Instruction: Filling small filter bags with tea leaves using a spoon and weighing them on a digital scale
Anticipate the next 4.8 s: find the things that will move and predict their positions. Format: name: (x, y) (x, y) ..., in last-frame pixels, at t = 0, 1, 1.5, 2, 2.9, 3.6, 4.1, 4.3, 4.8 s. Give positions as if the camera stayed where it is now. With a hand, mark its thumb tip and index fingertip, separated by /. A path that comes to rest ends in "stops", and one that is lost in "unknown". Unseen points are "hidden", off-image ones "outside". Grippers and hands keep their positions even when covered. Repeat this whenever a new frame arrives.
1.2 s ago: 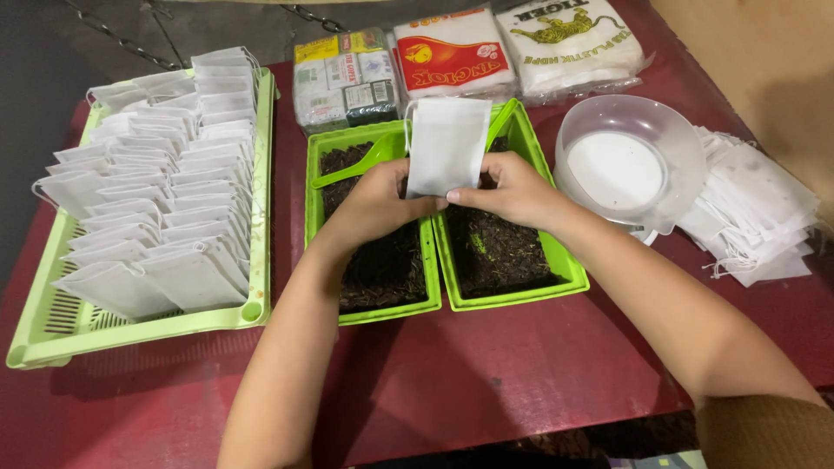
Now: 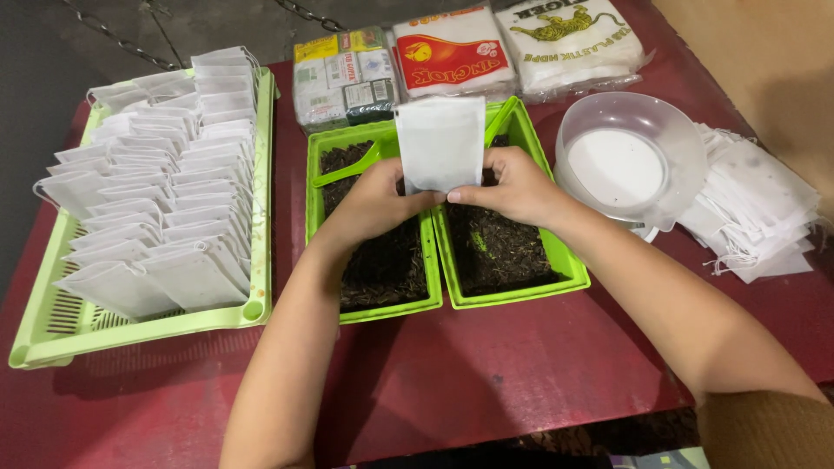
white filter bag with tea leaves: (442, 146) (443, 143) (445, 159) (453, 162) (460, 168) (456, 172) (448, 155) (451, 154) (441, 149)
left hand: (446, 197)/(450, 178) (445, 191)/(442, 180) (443, 175)/(441, 172) (450, 200)/(443, 159) (447, 202)/(446, 167) (452, 194)/(450, 166) (442, 187)/(440, 150) stops

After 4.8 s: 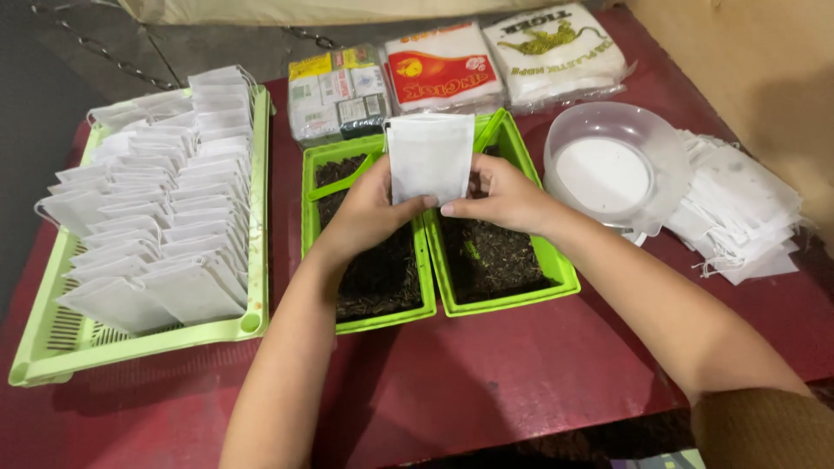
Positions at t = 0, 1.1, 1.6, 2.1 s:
white filter bag with tea leaves: (430, 159) (595, 101) (614, 128) (604, 124)
left hand: (436, 200)/(429, 160) (569, 132)/(569, 108) (579, 137)/(593, 111) (572, 99)/(587, 59)
right hand: (440, 211)/(437, 179) (596, 155)/(575, 111) (634, 144)/(631, 126) (644, 98)/(645, 65)

